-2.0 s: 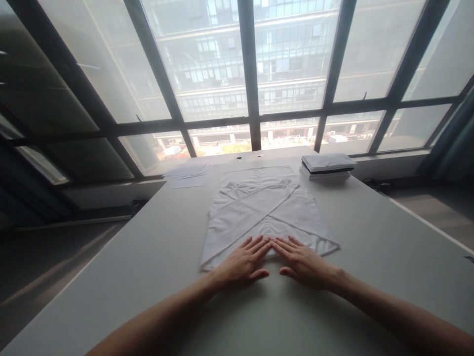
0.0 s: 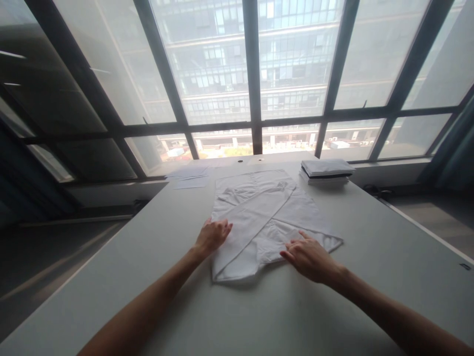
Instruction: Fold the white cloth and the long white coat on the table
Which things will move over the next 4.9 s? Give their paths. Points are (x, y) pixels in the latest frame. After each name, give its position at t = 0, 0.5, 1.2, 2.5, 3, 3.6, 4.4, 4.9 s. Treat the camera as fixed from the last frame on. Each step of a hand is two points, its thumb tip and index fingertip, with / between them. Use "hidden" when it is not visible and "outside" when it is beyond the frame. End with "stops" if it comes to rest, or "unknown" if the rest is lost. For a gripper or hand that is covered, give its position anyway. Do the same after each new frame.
white long-sleeved garment: (267, 218) (275, 232) (270, 231) (259, 233) (257, 234) (251, 218) (260, 214) (252, 215)
left hand: (232, 225)/(228, 231) (237, 232)/(240, 233) (216, 229)/(217, 221) (159, 297)/(167, 286) (163, 283)/(171, 278) (166, 237)/(170, 237) (189, 225)/(186, 229) (234, 239)/(238, 224)
right hand: (280, 253)/(289, 262) (313, 230)/(326, 239) (306, 239)/(313, 229) unknown

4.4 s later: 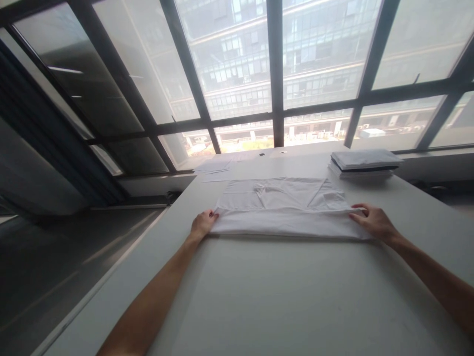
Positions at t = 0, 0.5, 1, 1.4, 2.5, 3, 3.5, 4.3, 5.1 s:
left hand: (218, 214)/(215, 218) (261, 231)/(264, 217) (257, 232)/(257, 218) (250, 238)/(250, 219) (244, 246)/(231, 228) (264, 220)/(264, 210) (278, 230)/(281, 218) (275, 226)/(274, 213) (224, 234)/(216, 222)
right hand: (350, 213)/(352, 208) (337, 215)/(331, 205) (324, 226)/(321, 212) (341, 221)/(340, 208) (315, 238)/(307, 224) (315, 239)/(307, 224) (307, 230)/(300, 217) (317, 223)/(315, 209) (326, 229)/(321, 215)

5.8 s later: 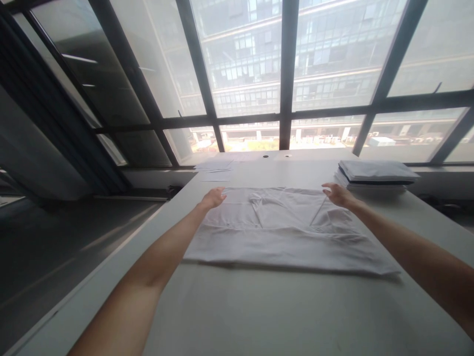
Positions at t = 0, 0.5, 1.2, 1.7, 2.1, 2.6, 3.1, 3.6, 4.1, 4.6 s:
left hand: (226, 195)/(225, 189) (227, 191)/(229, 188) (219, 187)/(218, 187) (218, 215)/(220, 217) (276, 208)/(276, 201) (275, 209)/(275, 201) (267, 207)/(266, 198) (228, 205)/(228, 200) (267, 219)/(268, 210) (264, 221)/(263, 209)
right hand: (323, 190)/(321, 186) (317, 192)/(313, 189) (327, 192)/(326, 192) (333, 214)/(327, 215) (276, 205)/(273, 197) (291, 207)/(294, 198) (316, 206)/(320, 199) (317, 207)/(320, 199) (306, 205)/(308, 195) (294, 217)/(294, 208)

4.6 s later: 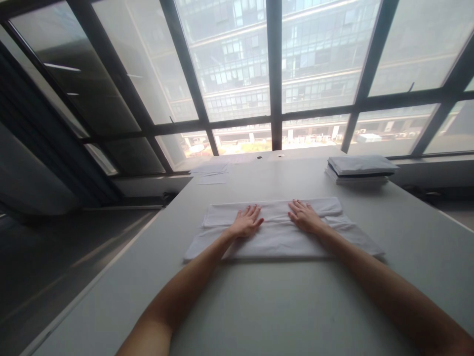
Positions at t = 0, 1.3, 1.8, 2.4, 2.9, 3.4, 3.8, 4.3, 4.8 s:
left hand: (262, 218)/(259, 207) (262, 221)/(260, 209) (262, 221)/(261, 211) (261, 221)/(261, 211) (263, 222)/(264, 210) (227, 207)/(222, 202) (247, 207)/(245, 199) (264, 220)/(265, 211) (270, 227)/(273, 217)
right hand: (290, 213)/(289, 204) (290, 211)/(289, 203) (323, 201)/(325, 198) (334, 192)/(334, 192) (310, 205)/(309, 195) (311, 207)/(311, 199) stops

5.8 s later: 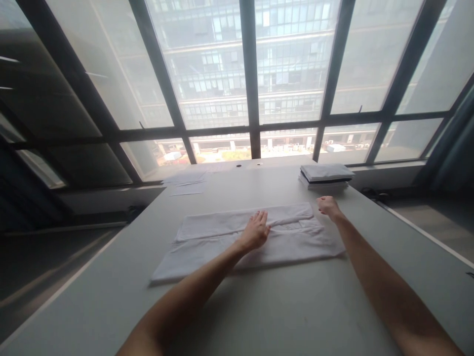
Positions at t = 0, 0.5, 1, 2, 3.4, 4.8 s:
white long-sleeved garment: (247, 237) (247, 237) (245, 239) (229, 241) stops
right hand: (315, 200)/(314, 203) (311, 208)/(318, 214) (312, 213)/(305, 211) (290, 207)/(288, 206) (265, 205)/(265, 205) (257, 261)/(253, 250)

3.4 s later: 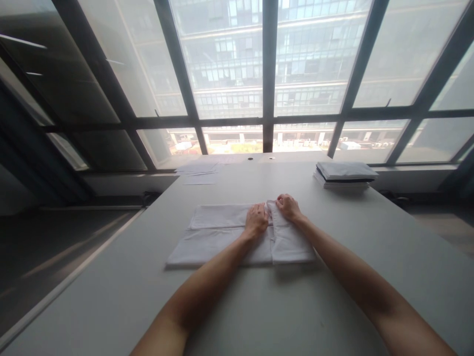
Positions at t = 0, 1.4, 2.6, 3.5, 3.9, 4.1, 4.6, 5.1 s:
left hand: (266, 210)/(267, 204) (299, 211)/(297, 202) (278, 241)/(276, 220) (271, 238)/(275, 222) (275, 234)/(281, 229) (280, 239)/(283, 224) stops
right hand: (277, 201)/(277, 200) (271, 257)/(266, 245) (288, 232)/(286, 219) (281, 253)/(275, 252) (282, 248)/(272, 241) (283, 240)/(278, 222) (280, 221)/(280, 211) (289, 204)/(291, 198)

